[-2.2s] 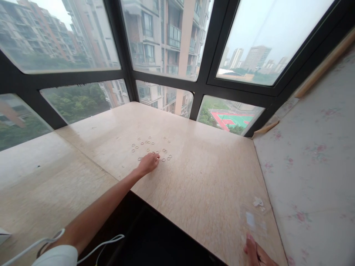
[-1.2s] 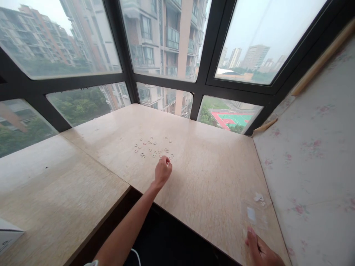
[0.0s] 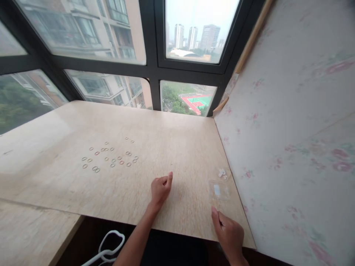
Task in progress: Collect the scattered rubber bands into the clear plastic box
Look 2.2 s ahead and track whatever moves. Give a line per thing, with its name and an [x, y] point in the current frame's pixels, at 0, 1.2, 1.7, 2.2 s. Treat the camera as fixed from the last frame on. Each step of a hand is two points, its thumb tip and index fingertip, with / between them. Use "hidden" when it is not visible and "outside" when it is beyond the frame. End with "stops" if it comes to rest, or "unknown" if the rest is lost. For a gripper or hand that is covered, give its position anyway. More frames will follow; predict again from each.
left hand: [171, 174]/[163, 187] [124, 156]/[126, 154] [128, 153]/[128, 156] [131, 152]/[130, 153]

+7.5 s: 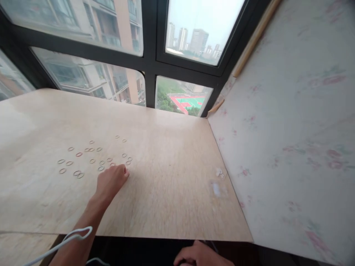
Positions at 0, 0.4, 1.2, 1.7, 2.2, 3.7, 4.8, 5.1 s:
yellowish rubber band: [129, 172] [153, 171] [215, 179] hidden hidden [222, 187] hidden hidden
left hand: [125, 171]/[124, 175] [154, 173]/[153, 174] [211, 180]/[212, 180] [214, 190]/[213, 192] [215, 190]/[214, 191] [222, 185]/[216, 184] [179, 182]/[181, 173] [164, 186]/[166, 190]
right hand: outside [204, 219]/[197, 221] [210, 217]/[202, 219] [210, 215]/[203, 217] [212, 214]/[206, 216] [213, 214]/[206, 216] [197, 206]/[191, 209] [145, 174]/[143, 177]

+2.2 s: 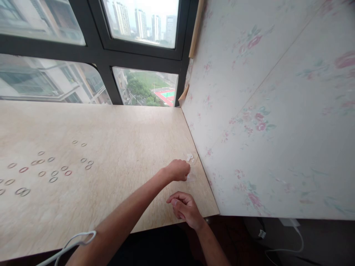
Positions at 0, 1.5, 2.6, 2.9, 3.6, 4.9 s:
red rubber band: [68, 173] [68, 173] [68, 173] [68, 173] [83, 177] [184, 167]
left hand: [183, 176]/[183, 177] [187, 170]/[183, 170] [144, 176]/[148, 167] [129, 184]/[132, 187] [129, 183]/[129, 190] unknown
right hand: [172, 200]/[168, 203] [174, 200]/[169, 203] [155, 196]/[152, 200] [88, 177]/[92, 180] [80, 179]/[83, 180] [185, 168]/[186, 167]

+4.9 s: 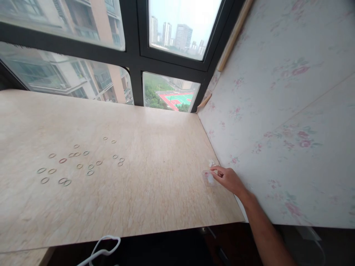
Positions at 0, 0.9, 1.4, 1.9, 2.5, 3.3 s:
black rubber band: [63, 181] [63, 181] [61, 183] [60, 184] [121, 164] [206, 175]
right hand: [212, 173]/[210, 172] [192, 189]/[189, 186] [191, 195]/[186, 191] [191, 195]/[187, 190] [190, 192]/[187, 189] [192, 189]/[190, 192]

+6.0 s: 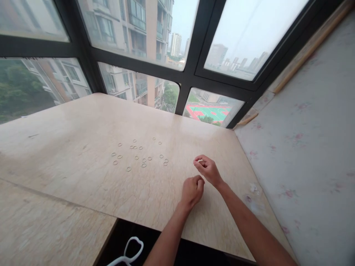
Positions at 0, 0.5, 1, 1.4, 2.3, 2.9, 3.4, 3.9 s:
red rubber band: [195, 162] [255, 189] [252, 196] [248, 196] [248, 196] [248, 196] [248, 196] hidden
dark olive rubber band: [161, 156] [161, 156] [161, 156] [161, 156] [162, 157] [169, 160] [248, 180] [258, 193]
left hand: [200, 180]/[205, 186] [200, 181]/[204, 186] [199, 181]/[204, 185] [200, 182]/[204, 186] [161, 160]/[163, 159] [169, 161]/[168, 161] [248, 183]/[249, 185] [260, 195]/[263, 197]
right hand: [194, 162]/[195, 164] [260, 188]/[257, 190] [264, 199]/[257, 196] [235, 215]/[228, 211] [236, 218]/[228, 213] [237, 216]/[228, 212] [237, 213]/[229, 210] [238, 214]/[230, 210]

